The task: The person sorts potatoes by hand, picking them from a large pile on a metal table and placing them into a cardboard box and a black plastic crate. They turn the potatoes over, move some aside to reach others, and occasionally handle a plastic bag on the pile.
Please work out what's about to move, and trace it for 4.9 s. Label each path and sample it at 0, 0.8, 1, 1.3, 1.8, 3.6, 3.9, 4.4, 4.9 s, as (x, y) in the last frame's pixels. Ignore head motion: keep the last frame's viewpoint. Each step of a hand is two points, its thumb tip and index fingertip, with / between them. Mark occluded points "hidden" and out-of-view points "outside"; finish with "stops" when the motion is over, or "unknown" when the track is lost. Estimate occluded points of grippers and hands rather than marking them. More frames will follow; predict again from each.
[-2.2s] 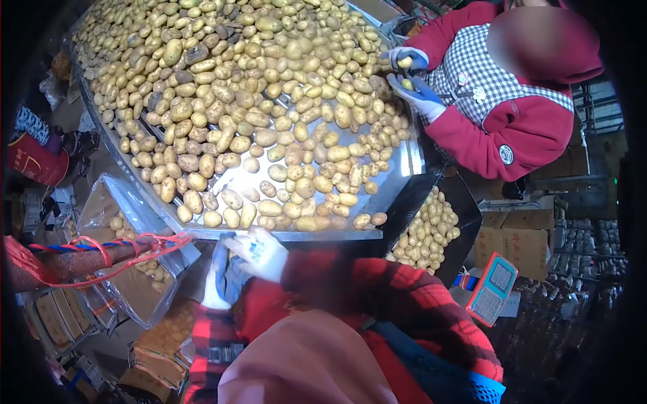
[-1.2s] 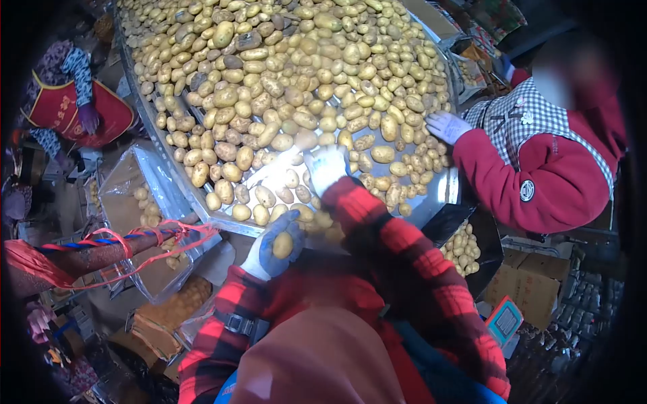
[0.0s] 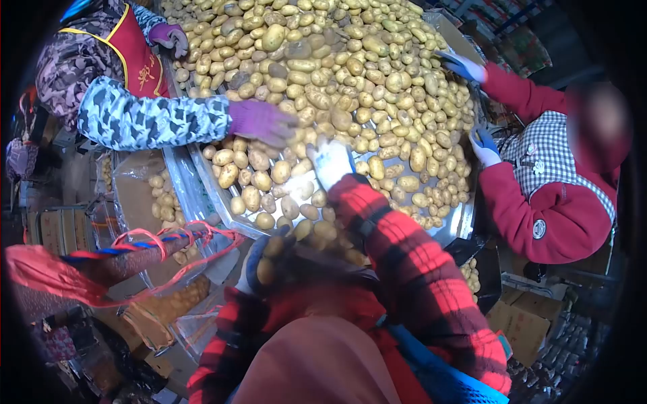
handful of yellow potatoes: (269, 260) (269, 238) (266, 245) (227, 298) hidden hidden hidden hidden hidden
small bunch of yellow potatoes: hidden hidden (315, 179) (277, 282) hidden hidden hidden hidden hidden
handful of yellow potatoes: hidden hidden hidden hidden hidden (300, 253) (317, 244) (313, 223) (284, 232)
left hand: (287, 256)/(291, 233) (260, 221)/(266, 211) (273, 234)/(282, 229) (209, 276)/(224, 276) (162, 336)/(157, 334) (295, 231)/(310, 227) (325, 230)/(334, 207) (303, 200)/(329, 196) (272, 224)/(288, 209)
right hand: (320, 162)/(314, 151) (268, 161)/(257, 145) (311, 185)/(312, 164) (273, 282)/(260, 261) (225, 354)/(212, 342) (365, 184)/(370, 162) (347, 200)/(350, 178) (375, 162)/(376, 150) (383, 95)/(378, 83)

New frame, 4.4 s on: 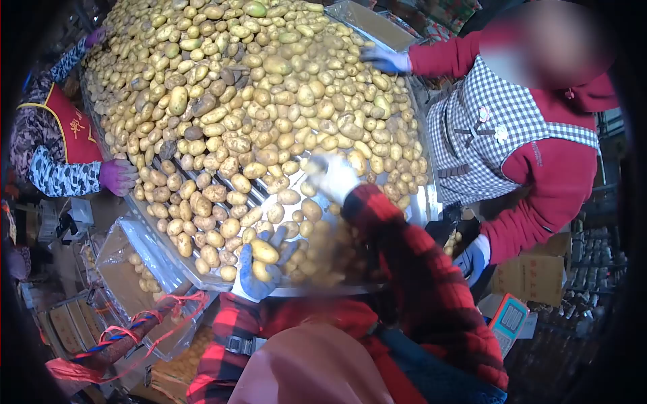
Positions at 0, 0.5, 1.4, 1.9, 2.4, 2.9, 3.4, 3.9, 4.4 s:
handful of yellow potatoes: (264, 260) (248, 271) (239, 273) (233, 312) (176, 396) hidden hidden hidden hidden
large and small potato pair: hidden hidden (295, 138) (268, 303) (212, 357) (211, 393) hidden hidden hidden
left hand: (246, 242)/(272, 229) (234, 268)/(247, 249) (221, 264)/(242, 247) (207, 302)/(226, 291) (169, 403)/(164, 392) (210, 390)/(192, 381) (199, 359)/(210, 350) (305, 275)/(309, 266) (272, 281)/(277, 274)
right hand: (307, 181)/(308, 168) (303, 109)/(297, 97) (292, 143)/(280, 126) (275, 296)/(259, 280) (206, 354)/(199, 340) (221, 398)/(198, 391) (262, 301)/(264, 270) (338, 293)/(333, 278) (307, 217)/(300, 214)

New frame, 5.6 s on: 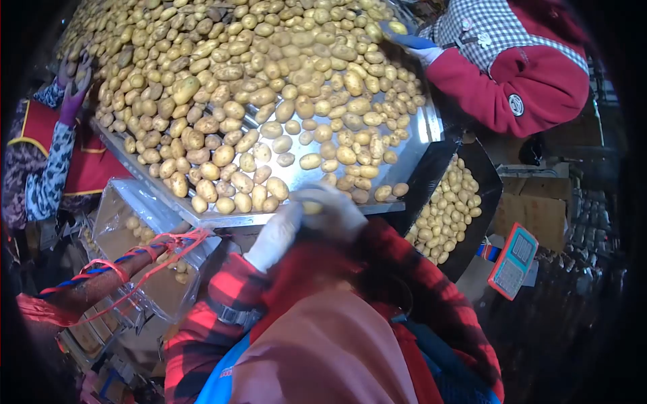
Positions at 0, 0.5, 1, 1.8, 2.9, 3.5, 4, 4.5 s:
small yellow potato: (312, 207) (376, 213) (425, 218) hidden hidden hidden hidden hidden
handful of small potatoes: hidden hidden hidden hidden hidden hidden (231, 161) (216, 162)
left hand: (297, 216)/(303, 210) (274, 202)/(276, 196) (267, 203)/(270, 195) (255, 182)/(260, 173) (272, 193)/(274, 187) (272, 195)/(269, 183) (239, 152)/(245, 137) (226, 155)/(214, 126)
right hand: (310, 216)/(302, 195) (320, 178)/(312, 162) (417, 227)/(418, 214) (395, 255)/(396, 232) (303, 147)/(294, 124) (234, 30)/(227, 15) (233, 90)/(217, 86) (224, 119)/(212, 114)

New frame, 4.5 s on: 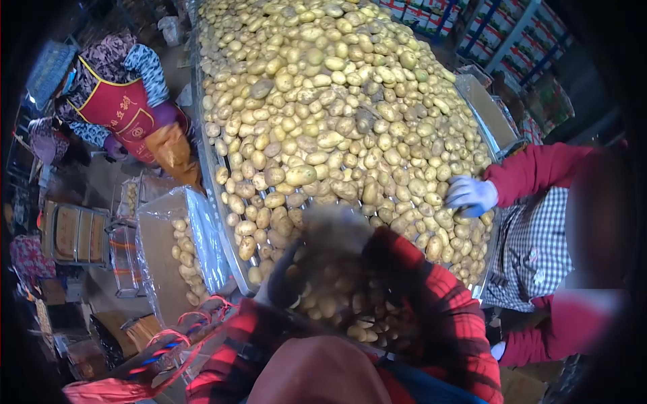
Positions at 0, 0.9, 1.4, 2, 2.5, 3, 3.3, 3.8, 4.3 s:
handful of small potatoes: (293, 270) (270, 262) (273, 284) (295, 312) (407, 385) hidden hidden hidden hidden
pair of small yellow potatoes: hidden hidden hidden (387, 274) (421, 400) hidden hidden hidden hidden
left hand: (306, 276)/(310, 248) (261, 243)/(280, 238) (265, 265)/(282, 261) (291, 299)/(313, 287) (427, 374)/(427, 380) (362, 333)/(364, 327) (292, 300)/(293, 285) (279, 286)/(283, 276) (279, 284)/(281, 273)
right hand: (317, 235)/(310, 222) (326, 102)/(318, 84) (345, 121)/(340, 116) (415, 268)/(391, 245) (428, 397)/(431, 382) (384, 380)/(388, 366) (375, 370)/(379, 355) (325, 252)/(325, 227) (324, 247)/(318, 227)

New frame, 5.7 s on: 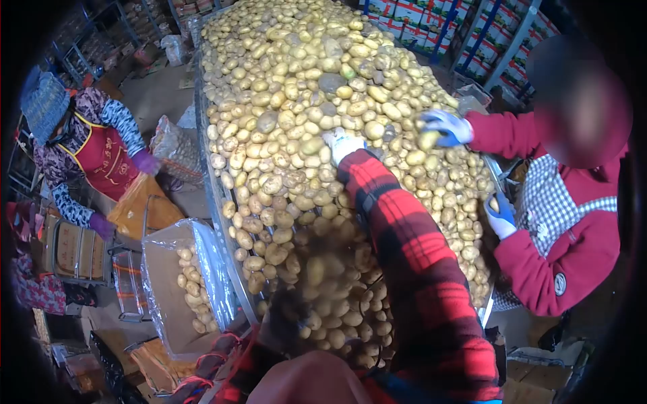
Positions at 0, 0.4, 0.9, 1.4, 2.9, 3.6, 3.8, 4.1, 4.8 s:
handful of small potatoes: hidden hidden hidden (321, 201) (284, 331) hidden hidden hidden hidden
left hand: (290, 306)/(295, 295) (279, 303)/(286, 293) (289, 308)/(296, 299) (285, 303)/(292, 293) (275, 310)/(291, 295) (426, 373)/(432, 363) outside/(483, 393) (379, 361)/(389, 353) (302, 308)/(296, 288)
right hand: (329, 144)/(324, 134) (332, 197)/(332, 188) (310, 136)/(304, 131) (318, 214)/(316, 199) (350, 249)/(344, 218) (437, 376)/(440, 373) outside/(471, 396) (457, 394)/(464, 385) (328, 269)/(330, 247)

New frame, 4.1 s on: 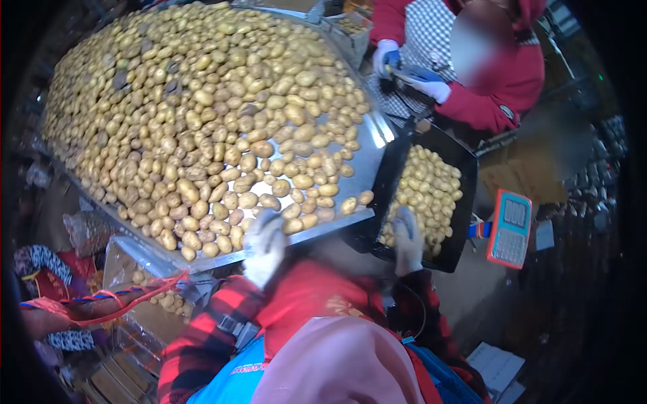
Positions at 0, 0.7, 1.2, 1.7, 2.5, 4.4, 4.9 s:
small yellow potato: hidden hidden hidden hidden (294, 211) (196, 202) (196, 172)
left hand: (275, 236)/(279, 224) (199, 237)/(184, 226) (200, 236)/(188, 226) (199, 238)/(189, 228) (200, 237)/(190, 229) (202, 193)/(199, 182) (186, 160)/(189, 149)
right hand: (396, 225)/(400, 211) (194, 194)/(184, 179) (253, 202)/(240, 193) (263, 176)/(259, 168) (302, 215)/(290, 199) (236, 62)/(246, 54) (218, 182)/(211, 165)

